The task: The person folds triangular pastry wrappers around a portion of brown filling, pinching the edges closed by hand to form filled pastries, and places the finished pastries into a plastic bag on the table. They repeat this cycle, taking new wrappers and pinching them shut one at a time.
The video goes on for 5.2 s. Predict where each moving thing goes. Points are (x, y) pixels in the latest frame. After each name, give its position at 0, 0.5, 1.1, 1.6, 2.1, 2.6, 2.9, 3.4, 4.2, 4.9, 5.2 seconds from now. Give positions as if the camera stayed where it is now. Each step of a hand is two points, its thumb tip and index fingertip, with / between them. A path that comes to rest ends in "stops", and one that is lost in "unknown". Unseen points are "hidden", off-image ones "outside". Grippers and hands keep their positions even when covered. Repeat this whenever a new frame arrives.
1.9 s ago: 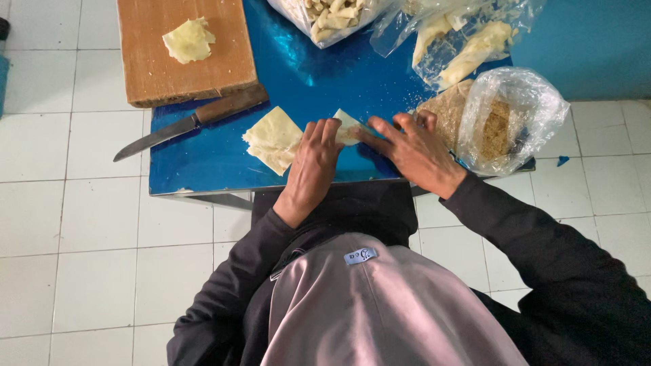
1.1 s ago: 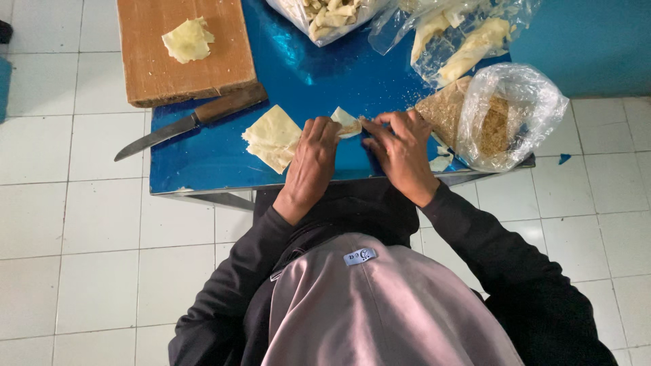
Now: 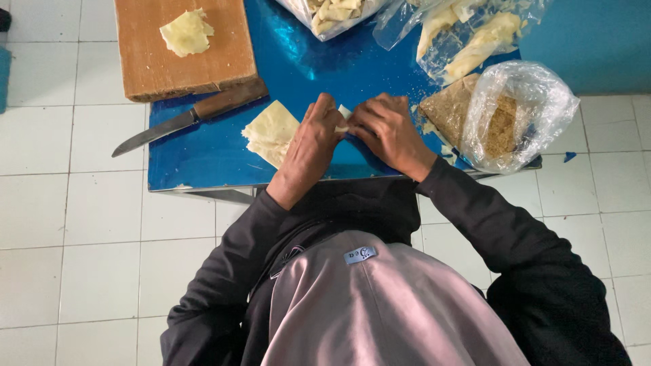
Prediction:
thin pastry wrapper: (344, 121) (344, 119) (349, 116) (345, 107) (333, 100) (327, 5) hidden hidden hidden hidden hidden
thin pastry wrapper: hidden hidden hidden hidden hidden hidden hidden hidden (304, 95) (350, 98) (359, 98)
stack of pale yellow pastry wrappers: (271, 133) (271, 133) (271, 133) (271, 133) (271, 133) (293, 129) (283, 124) (289, 128) (291, 123) (300, 118) (285, 122)
left hand: (343, 135)/(342, 127) (343, 125)/(338, 124) (340, 122)/(340, 116) (283, 125)/(265, 111) (276, 134)/(256, 124) (264, 127)/(261, 121) (264, 125)/(265, 115) (269, 121)/(266, 121) (256, 117)/(253, 116) (266, 112)/(264, 113) (267, 113)/(264, 116)
right hand: (351, 130)/(353, 121) (348, 125)/(351, 121) (356, 122)/(355, 115) (366, 113)/(345, 95) (340, 106)/(334, 98) outside (284, 137)/(287, 121) (279, 121)/(285, 117) (332, 86)/(332, 87) (347, 106)/(344, 91) (281, 121)/(285, 106)

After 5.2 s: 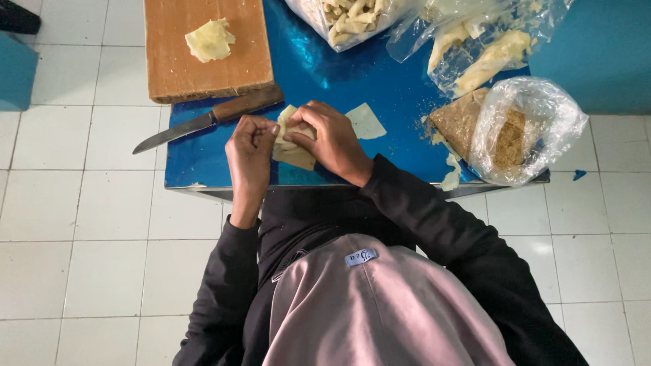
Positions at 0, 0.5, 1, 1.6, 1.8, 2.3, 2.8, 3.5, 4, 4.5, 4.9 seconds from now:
thin pastry wrapper: hidden (291, 117) (292, 113) (308, 108) (337, 106) (358, 142) (370, 156) (367, 159) (367, 159) (362, 156) (359, 160)
left hand: (276, 128)/(273, 130) (268, 120)/(265, 123) (294, 122)/(279, 118) (278, 117)/(272, 120) (272, 118)/(266, 119) (346, 131)/(369, 130) (352, 153)/(352, 139) (350, 158)/(348, 136) (343, 157)/(342, 134) (344, 158)/(341, 134) (338, 165)/(350, 146)
right hand: (288, 137)/(294, 123) (301, 116)/(301, 120) (302, 113)/(297, 118) (324, 103)/(319, 107) (365, 104)/(362, 105) (377, 143)/(369, 130) (377, 155)/(384, 124) (488, 80)/(469, 71) (466, 62)/(442, 61) (387, 154)/(359, 141) (386, 160)/(365, 140)

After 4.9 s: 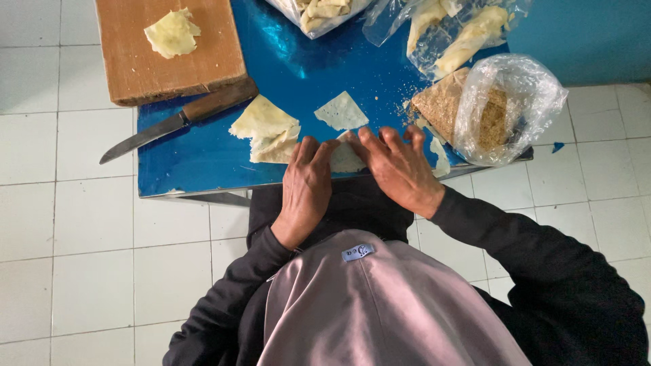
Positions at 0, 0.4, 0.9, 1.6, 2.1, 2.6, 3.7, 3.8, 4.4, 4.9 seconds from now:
left hand: (324, 161)/(335, 141) (322, 162)/(328, 140) (327, 156)/(329, 138) (327, 158)/(325, 135) (337, 157)/(334, 132) (339, 172)/(338, 140) (341, 174)/(342, 158) (338, 165)/(342, 156) (335, 168)/(337, 158) (335, 157)/(335, 149)
right hand: (373, 152)/(350, 133) (367, 150)/(334, 134) (521, 113)/(501, 108) (500, 117)/(495, 128) (346, 160)/(340, 157) (387, 171)/(361, 159) (358, 164)/(353, 154) (357, 161)/(357, 157) (343, 164)/(348, 156) (342, 156)/(345, 154)

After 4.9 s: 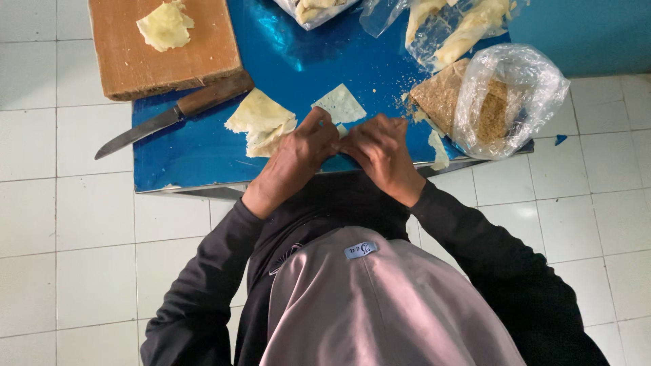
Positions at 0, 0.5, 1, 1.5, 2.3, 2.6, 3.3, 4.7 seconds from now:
thin pastry wrapper: (340, 105) (340, 105) (340, 105) (340, 105) (340, 105) (340, 105) (340, 105) (339, 119)
left hand: (335, 148)/(334, 139) (334, 145)/(334, 138) (335, 156)/(333, 147) (335, 151)/(335, 142) (320, 114)/(311, 101) (319, 111)/(310, 103) (324, 95)/(323, 90) (320, 124)/(308, 93)
right hand: (342, 147)/(345, 144) (342, 148)/(347, 143) (347, 157)/(351, 152) (349, 151)/(346, 143) (349, 138)/(338, 115) (359, 137)/(352, 116) outside (363, 112)/(344, 100)

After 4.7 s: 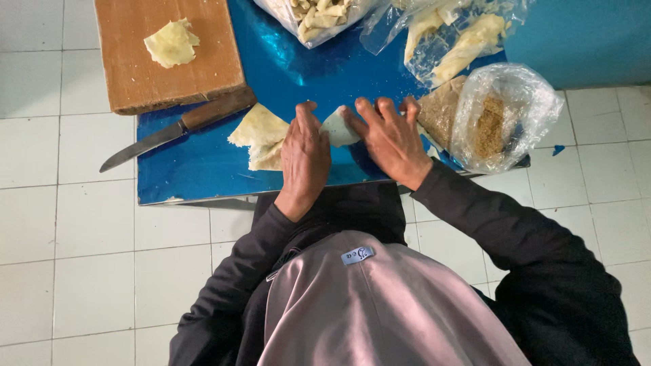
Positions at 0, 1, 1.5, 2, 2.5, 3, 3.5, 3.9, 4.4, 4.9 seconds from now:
left hand: (323, 132)/(311, 103) (320, 134)/(312, 105) (319, 130)/(310, 102) (327, 128)/(323, 100) (332, 140)/(332, 112) (331, 136)/(331, 116) (333, 140)/(335, 130) (332, 124)/(334, 123) (333, 123)/(328, 121) (325, 123)/(326, 115)
right hand: (363, 120)/(345, 109) (491, 128)/(487, 132) (487, 119)/(489, 123) (338, 132)/(339, 131) (374, 150)/(356, 137) (366, 147)/(356, 132) (348, 128)/(346, 125) (343, 131)/(339, 127) (336, 131)/(339, 126) (337, 124)/(338, 120)

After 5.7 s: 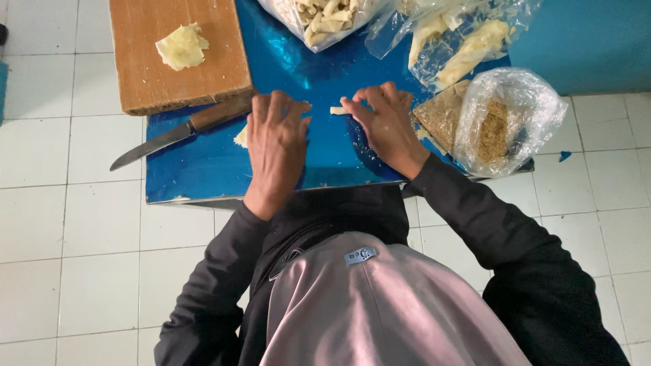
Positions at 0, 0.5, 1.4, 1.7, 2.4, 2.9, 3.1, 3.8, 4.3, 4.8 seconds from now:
thin pastry wrapper: hidden hidden (273, 125) (277, 117) (334, 122) (346, 123) (346, 123) (340, 123) stops
stack of pale yellow pastry wrappers: (243, 136) (243, 136) (275, 140) (273, 137) (261, 132) (253, 130) stops
left hand: (308, 124)/(306, 108) (247, 143)/(231, 128) (260, 114)/(251, 113) (261, 114)/(255, 111) (287, 153)/(276, 137) (322, 142)/(321, 120) (332, 144)/(333, 121) (327, 153)/(329, 133) stops
right hand: (357, 116)/(342, 101) (342, 117)/(332, 81) (270, 130)/(275, 113) (283, 102)/(281, 106) (350, 129)/(335, 119) (450, 51)/(427, 53) (441, 59)/(413, 57) (363, 120)/(339, 111) (362, 116)/(332, 103) (366, 113)/(334, 103)

